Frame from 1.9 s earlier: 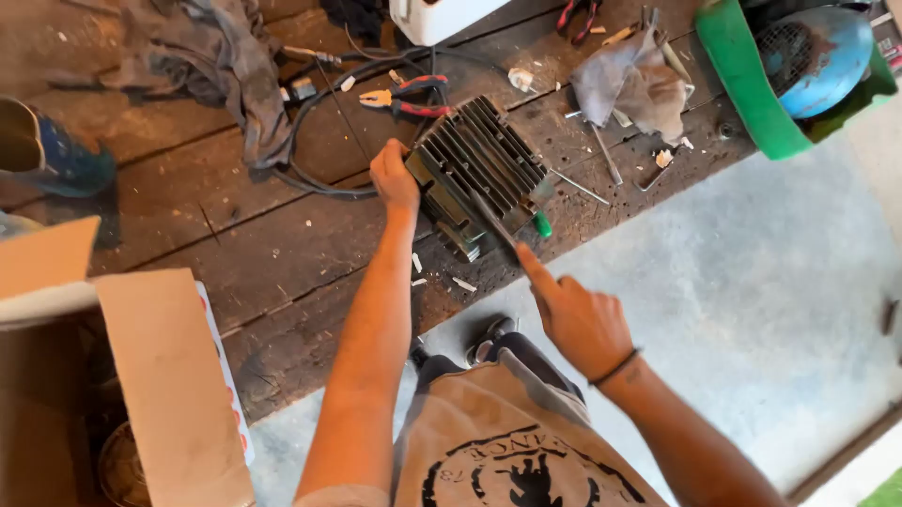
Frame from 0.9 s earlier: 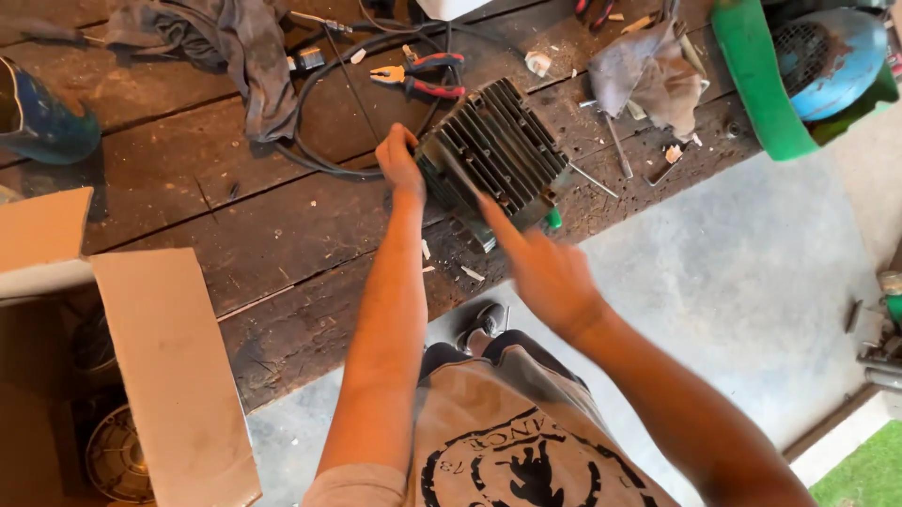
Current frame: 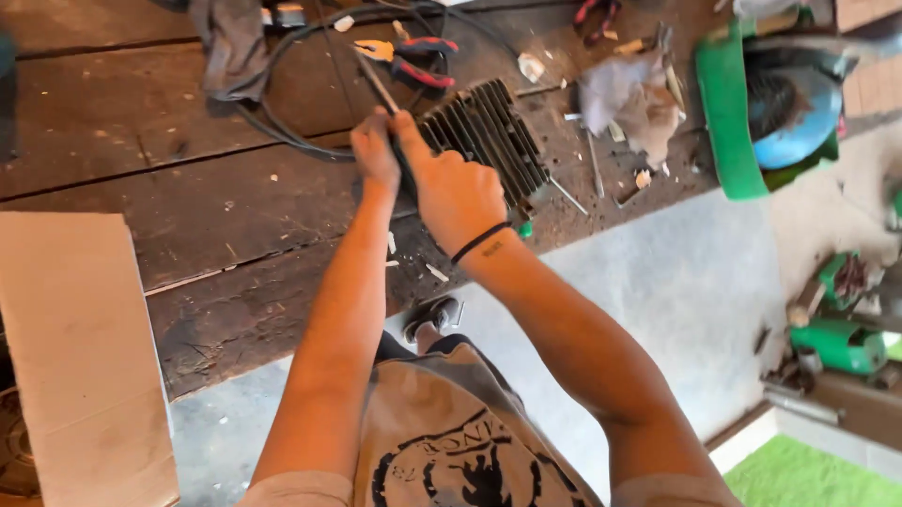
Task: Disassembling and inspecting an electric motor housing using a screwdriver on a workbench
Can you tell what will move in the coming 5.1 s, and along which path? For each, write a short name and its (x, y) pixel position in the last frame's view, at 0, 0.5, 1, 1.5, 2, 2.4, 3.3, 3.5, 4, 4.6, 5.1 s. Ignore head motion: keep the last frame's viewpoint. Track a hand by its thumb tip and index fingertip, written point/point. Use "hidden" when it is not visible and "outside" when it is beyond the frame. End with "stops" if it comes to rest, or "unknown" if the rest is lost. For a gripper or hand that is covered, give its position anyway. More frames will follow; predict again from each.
finned metal motor housing: (482, 145) (495, 139) (478, 157) (513, 142) (500, 184) (485, 204) (509, 196) (521, 186) (524, 194) (535, 199) (511, 207)
wire brush with black handle: (381, 90) (387, 69) (594, 242) (584, 37) (529, 76) (522, 147) (576, 156) (582, 192) (590, 188) (567, 85) (580, 245)
left hand: (380, 113)/(391, 136) (380, 111)/(383, 136) (378, 105)/(392, 136) (439, 228)/(413, 210) (440, 244)/(403, 228) (477, 230)/(431, 168) (554, 204)/(542, 139) (559, 204)/(545, 137) (551, 199)/(548, 139) (557, 203)/(559, 154) (514, 163)/(492, 116)
right hand: (439, 169)/(402, 111) (433, 141)/(410, 87) (584, 293)/(597, 270) (579, 100)/(575, 80) (530, 131)/(517, 120) (537, 185)/(525, 172) (597, 212)/(589, 169) (625, 240)/(605, 202) (633, 231)/(610, 192) (589, 152)/(573, 104) (616, 303)/(602, 261)

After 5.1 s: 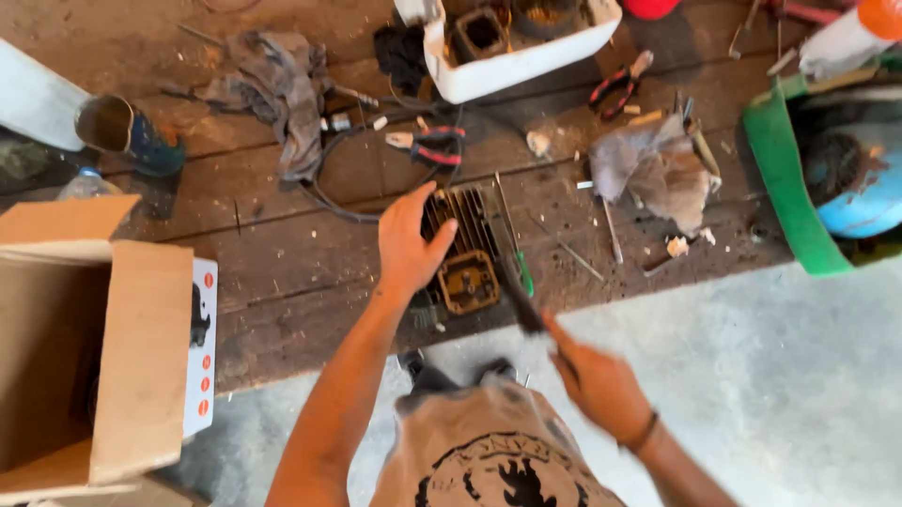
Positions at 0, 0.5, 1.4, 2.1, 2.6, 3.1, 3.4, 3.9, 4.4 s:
wire brush with black handle: (520, 299) (478, 185) (594, 307) (450, 289) (491, 287) (537, 269) (496, 259) (572, 265) (451, 187)
left hand: (453, 223)/(432, 186) (461, 220)/(444, 188) (520, 234)/(535, 188) (387, 221)/(405, 204) (405, 231)/(411, 212) (400, 245)/(403, 222) (402, 240)/(404, 216) (413, 221)/(428, 200) (423, 206)/(420, 192)
right hand: (554, 360)/(543, 317) (509, 244)/(495, 201) (596, 348)/(604, 321) (488, 321)/(467, 292) (516, 332)/(504, 295) (559, 316)/(551, 274) (511, 301)/(502, 261) (590, 318)/(586, 273) (471, 242)/(465, 201)

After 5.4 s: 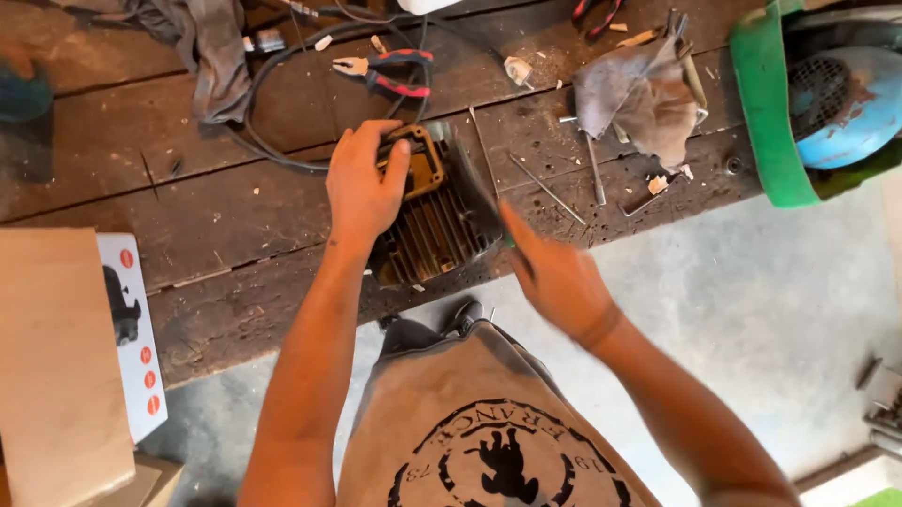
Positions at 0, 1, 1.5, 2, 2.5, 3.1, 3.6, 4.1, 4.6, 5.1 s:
finned metal motor housing: (423, 206) (425, 208) (430, 197) (433, 199) (436, 209) (442, 203) (441, 202) (445, 198) (447, 198) (438, 196)
wire brush with black handle: (479, 190) (509, 249) (540, 151) (530, 143) stops
green-handled screwdriver: (490, 176) (490, 176) (490, 176) (535, 222) (598, 295) (615, 237) (589, 195) (587, 252) (638, 242) (595, 315)
left hand: (403, 140)/(399, 127) (430, 144)/(424, 125) (411, 143)/(408, 128) (409, 154)/(399, 134) (408, 152)/(400, 130) (423, 137)/(419, 118) (419, 139)/(416, 122) (420, 136)/(413, 119) (431, 164)/(430, 132) (401, 212)/(400, 224)
right hand: (507, 258)/(499, 207) (535, 304)/(528, 259) (543, 200)/(557, 166) (498, 236)/(511, 203) (597, 351)/(595, 325) (612, 326)/(600, 286) (603, 305)/(583, 255) (623, 324)/(606, 280) (643, 328)/(634, 306) (605, 372)/(584, 355)

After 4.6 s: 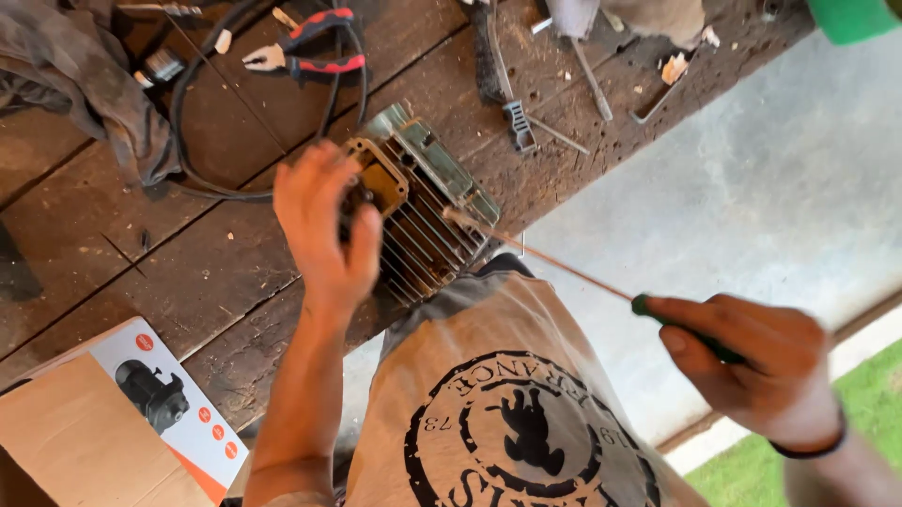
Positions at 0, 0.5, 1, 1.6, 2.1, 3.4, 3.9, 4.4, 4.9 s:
finned metal motor housing: (411, 208) (400, 212) (400, 212) (413, 217) (409, 218) (406, 219) (392, 217) (397, 217) (401, 203)
green-handled screwdriver: (627, 299) (595, 345) (524, 308) (473, 279) (474, 269) (450, 233) (436, 227) (473, 219) (510, 211)
left hand: (367, 208)/(355, 166) (356, 270)/(361, 281) (269, 189)/(283, 160) (343, 165)/(349, 136) (342, 162)/(347, 132) (340, 160)/(347, 132) (335, 160)/(338, 133) (245, 203)/(224, 212) (424, 224)/(340, 179)
right hand: (664, 334)/(650, 306) (634, 353)/(609, 334) (556, 350)/(537, 303) (502, 313)/(486, 264) (491, 298)/(483, 257) (470, 257)/(488, 253) (460, 259)/(482, 248) unknown

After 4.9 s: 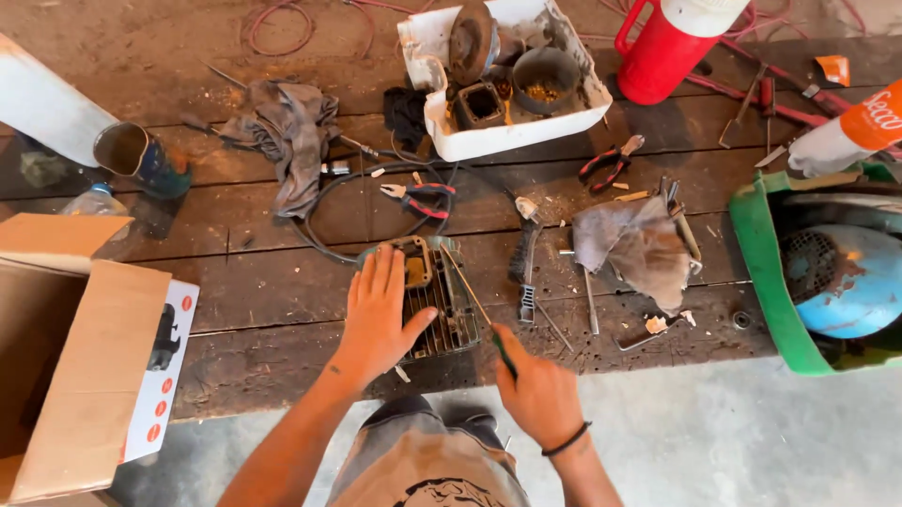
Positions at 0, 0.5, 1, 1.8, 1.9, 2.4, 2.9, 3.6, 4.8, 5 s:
green-handled screwdriver: (488, 323) (499, 330) (577, 429) (520, 421) (517, 413) (513, 419) (521, 403) (518, 404) (478, 416) (467, 380)
left hand: (430, 308)/(397, 255) (440, 314)/(409, 263) (393, 343)/(373, 347) (534, 398)/(534, 370) (531, 384)/(529, 362) (526, 382)/(532, 362) (534, 370)/(536, 352) (459, 340)/(465, 299) (382, 259)/(390, 238) (377, 260)/(384, 238)
right hand: (502, 372)/(500, 333) (518, 375)/(511, 339) (600, 460)/(587, 427) (530, 458)/(529, 427) (525, 449)/(524, 420) (521, 454)/(522, 427) (529, 436)/(528, 414) (527, 442)/(534, 408) (493, 462)/(486, 418) (488, 424)/(482, 389)

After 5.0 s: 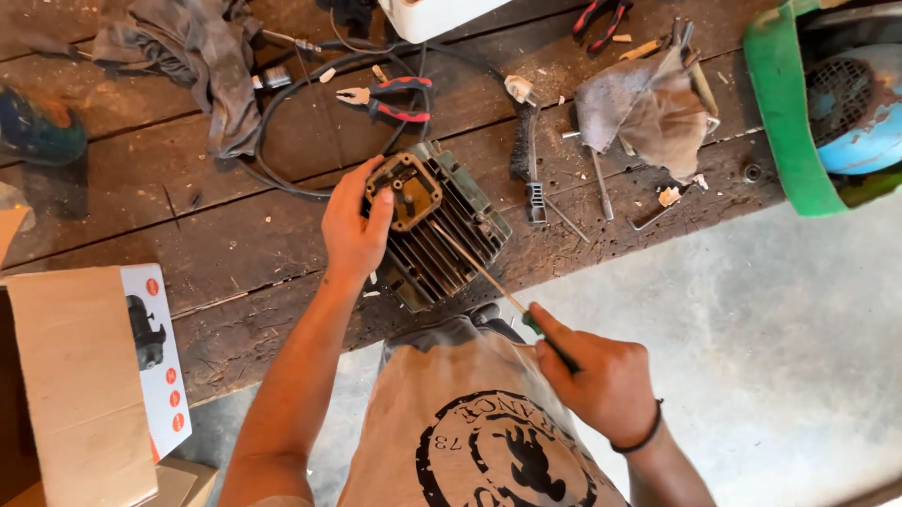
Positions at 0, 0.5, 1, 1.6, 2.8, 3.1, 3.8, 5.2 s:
finned metal motor housing: (433, 225) (429, 231) (431, 229) (430, 230) (429, 230) (429, 230) (428, 224) (402, 220)
green-handled screwdriver: (520, 308) (533, 369) (486, 333) (535, 359) (535, 378) (521, 364) (496, 337) (583, 360)
left hand: (387, 193)/(382, 160) (375, 202)/(369, 171) (375, 205)/(368, 172) (372, 214)/(364, 175) (351, 236)/(352, 209) (354, 233)/(356, 213) (362, 220)/(359, 204) (366, 226)/(361, 206)
right hand: (552, 349)/(540, 316) (558, 403)/(549, 371) (517, 385)/(509, 351) (557, 391)/(548, 367) (562, 405)/(552, 387) (540, 386)/(534, 369) (509, 360)/(511, 337) (597, 372)/(579, 378)

